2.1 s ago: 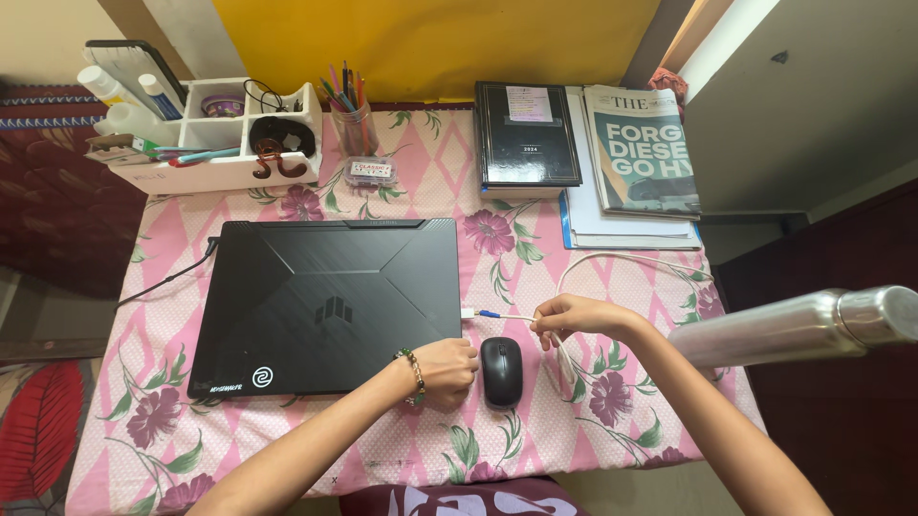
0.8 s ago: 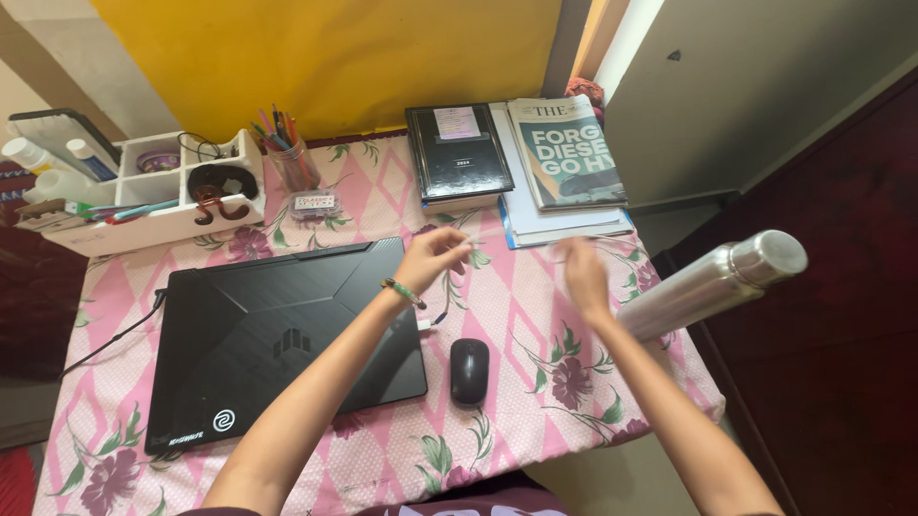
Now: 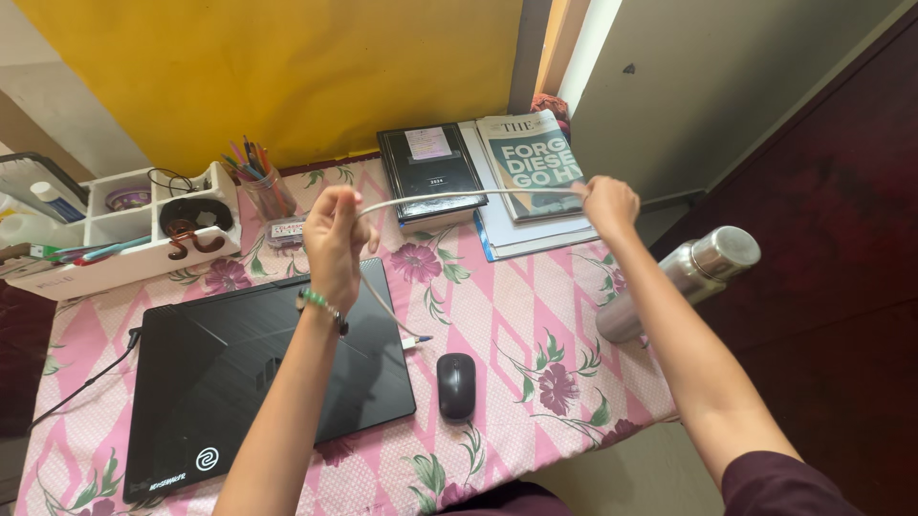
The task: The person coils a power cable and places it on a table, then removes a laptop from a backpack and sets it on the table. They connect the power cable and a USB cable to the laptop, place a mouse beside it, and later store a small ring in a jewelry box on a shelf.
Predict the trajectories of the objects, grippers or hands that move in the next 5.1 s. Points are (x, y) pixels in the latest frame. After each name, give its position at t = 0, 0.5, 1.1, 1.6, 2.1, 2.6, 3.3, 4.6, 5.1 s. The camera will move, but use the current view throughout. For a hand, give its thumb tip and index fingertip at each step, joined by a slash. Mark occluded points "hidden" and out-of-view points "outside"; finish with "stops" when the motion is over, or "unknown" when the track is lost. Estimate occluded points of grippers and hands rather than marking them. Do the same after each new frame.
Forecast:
white USB cable: (445, 195) (389, 186) (549, 291) (560, 307) (557, 309) (578, 332) (576, 318) (564, 338) (564, 338)
steel water bottle: (681, 282) (681, 282) (681, 282) (681, 282) (681, 282) (681, 282) (676, 272) (488, 194) (442, 207)
left hand: (345, 193)/(359, 199) (263, 209)/(276, 221) (478, 316)/(473, 306) (492, 344)/(481, 337) (519, 408)/(515, 386) (518, 409)/(514, 395) (518, 406)/(535, 399) (350, 373)/(347, 360) (279, 415)/(255, 374)
right hand: (569, 181)/(584, 188) (524, 186)/(526, 186) (585, 281)/(573, 286) (583, 369)/(599, 395) (544, 270)/(560, 247) (587, 322)/(583, 304) (623, 289)/(697, 269) (467, 229)/(499, 191) (484, 293)/(493, 271)

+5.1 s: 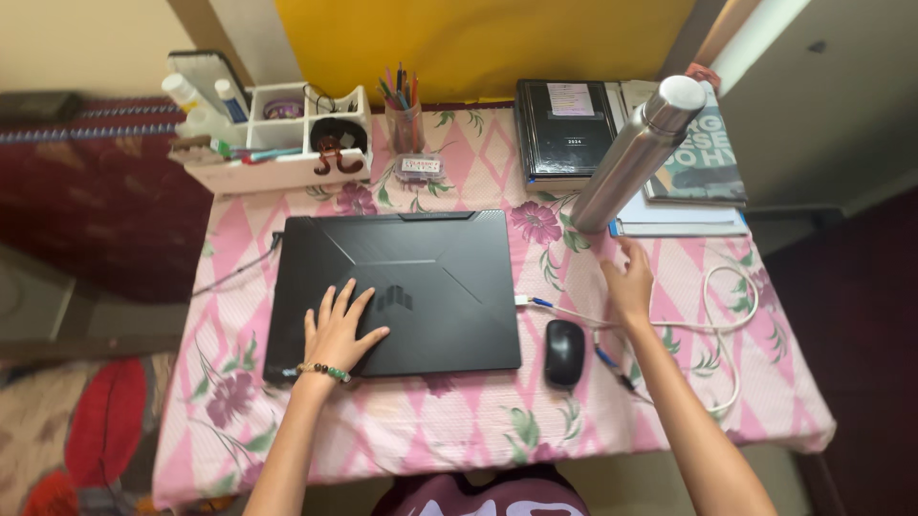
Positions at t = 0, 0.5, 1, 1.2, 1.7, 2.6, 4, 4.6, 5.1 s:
black laptop: (393, 295) (393, 285) (393, 290) (385, 292) (350, 308) hidden hidden hidden hidden
left hand: (386, 333)/(368, 291) (323, 306)/(286, 296) (321, 315)/(290, 310) (313, 322)/(281, 287) (459, 426)/(473, 396) outside outside outside outside
right hand: (600, 259)/(616, 238) (490, 292)/(510, 273) (494, 293)/(509, 280) (483, 303)/(502, 284) (395, 452)/(419, 418) outside outside outside outside

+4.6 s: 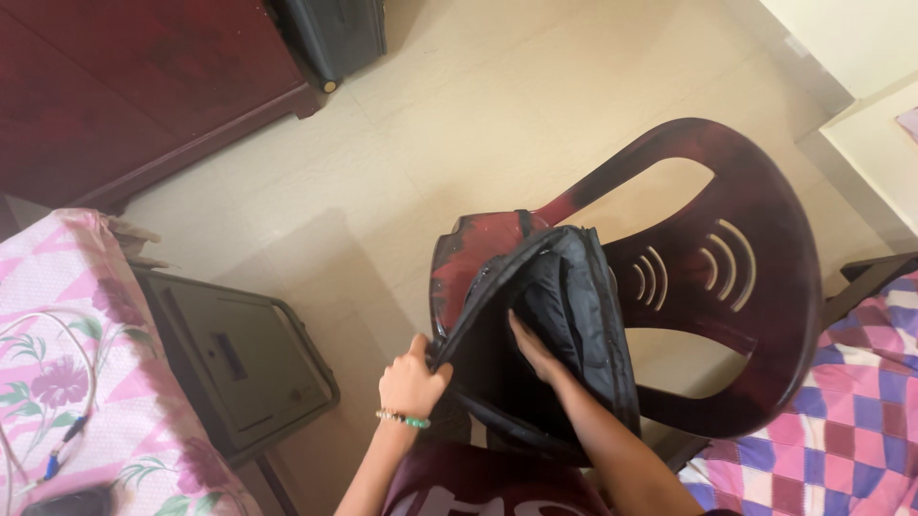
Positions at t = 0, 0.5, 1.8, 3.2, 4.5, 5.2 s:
black backpack: (538, 337) (540, 280) (505, 296) (536, 319) (514, 308) (558, 317)
small metal ring: hidden hidden hidden hidden (516, 299) (586, 302)
left hand: (444, 366)/(427, 351) (431, 316)/(430, 290) (421, 325)/(410, 281) (521, 339)/(508, 341) (495, 304)/(491, 306) (556, 304)/(548, 307)
right hand: (514, 315)/(513, 314) (558, 270)/(553, 255) (469, 366)/(479, 306) (507, 267)/(502, 255) (529, 294)/(519, 289) (609, 303)/(589, 291)

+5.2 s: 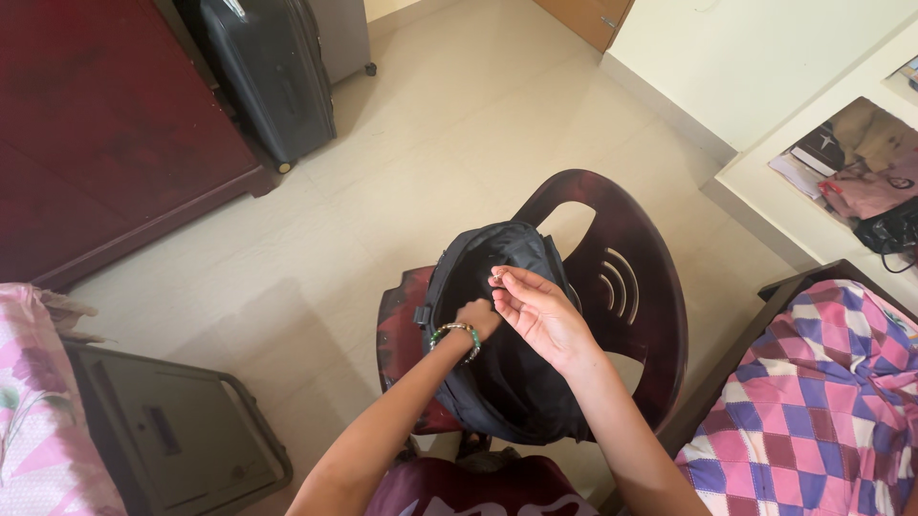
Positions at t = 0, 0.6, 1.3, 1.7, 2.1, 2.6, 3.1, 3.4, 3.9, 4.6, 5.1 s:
black backpack: (505, 333) (505, 295) (505, 295) (505, 295) (505, 295) (505, 295) (505, 295) (505, 295) (505, 295) hidden hidden
small metal ring: (496, 280) (443, 272) (280, 394) (164, 454) (95, 421) (71, 299) (228, 151) (349, 142) (573, 119) (853, 210) outside
left hand: (496, 314)/(490, 318) (436, 290)/(431, 271) (281, 396)/(293, 391) (168, 482)/(165, 459) (98, 436)/(109, 415) (78, 310)/(96, 298) (230, 160)/(232, 158) (342, 148)/(347, 147) (543, 99)/(549, 114) (801, 146)/(791, 166) outside
right hand: (513, 277)/(498, 271) (454, 272)/(447, 270) (283, 378)/(269, 380) (168, 441)/(160, 438) (87, 420)/(81, 420) (81, 302)/(48, 284) (234, 147)/(224, 139) (360, 139)/(358, 134) (579, 124)/(579, 123) (855, 213)/(848, 219) outside

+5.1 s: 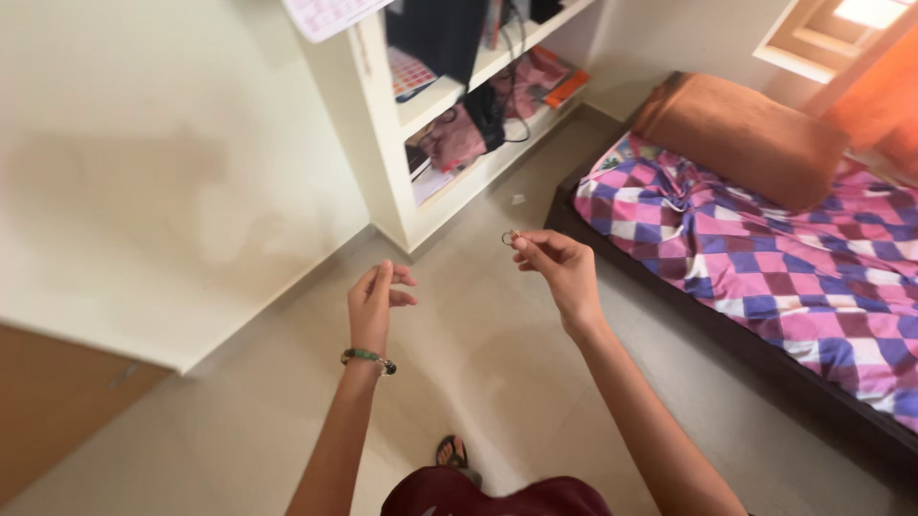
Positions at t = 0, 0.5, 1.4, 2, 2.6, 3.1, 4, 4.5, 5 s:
small metal ring: (509, 238) (516, 107) outside outside outside outside outside outside outside
left hand: (384, 263)/(404, 271) (420, 121)/(437, 137) outside outside outside outside outside outside outside
right hand: (522, 241)/(514, 239) (527, 120)/(522, 122) outside outside outside outside outside outside outside

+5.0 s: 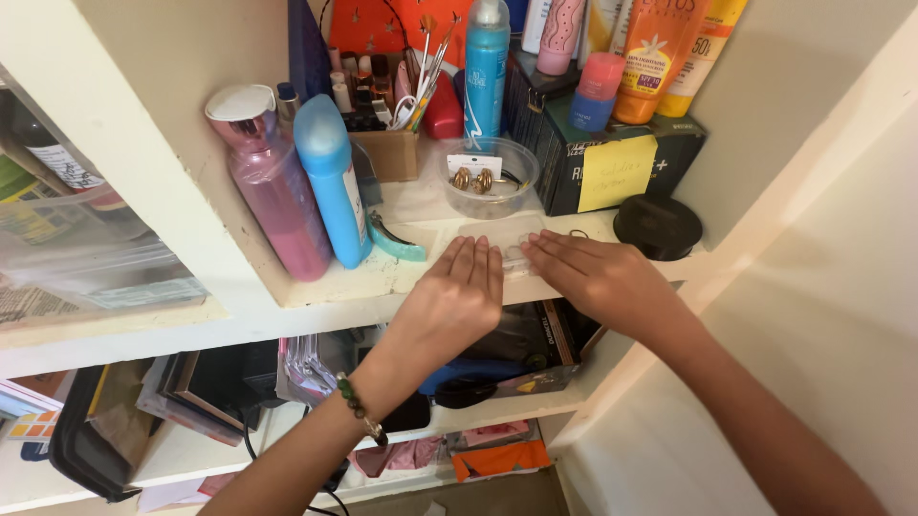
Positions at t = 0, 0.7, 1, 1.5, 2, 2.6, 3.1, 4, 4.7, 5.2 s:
small metal ring: (578, 235) (578, 235) (578, 235) (578, 235) (578, 235) (581, 184) (567, 183) (503, 232) (503, 250) (500, 254)
clear plastic jewelry box: (505, 249) (509, 252) (505, 242) (518, 221) (499, 225) (489, 227) (492, 236) (500, 248) (494, 261) (492, 260)
left hand: (477, 288)/(485, 246) (511, 278)/(468, 190) (502, 272)/(461, 187) (499, 269)/(473, 191) (490, 266)/(458, 182) (480, 272)/(443, 184) (484, 278)/(447, 192) (482, 286)/(453, 200) (468, 306)/(446, 211) (464, 303)/(402, 187)
right hand: (550, 272)/(533, 249) (571, 235)/(553, 224) (544, 171)/(536, 162) (514, 126)/(510, 126) (519, 122)/(515, 113) (583, 189)/(583, 186) (581, 189)/(575, 187) (520, 242)/(513, 229) (529, 241)/(513, 231) (556, 185)/(545, 154)

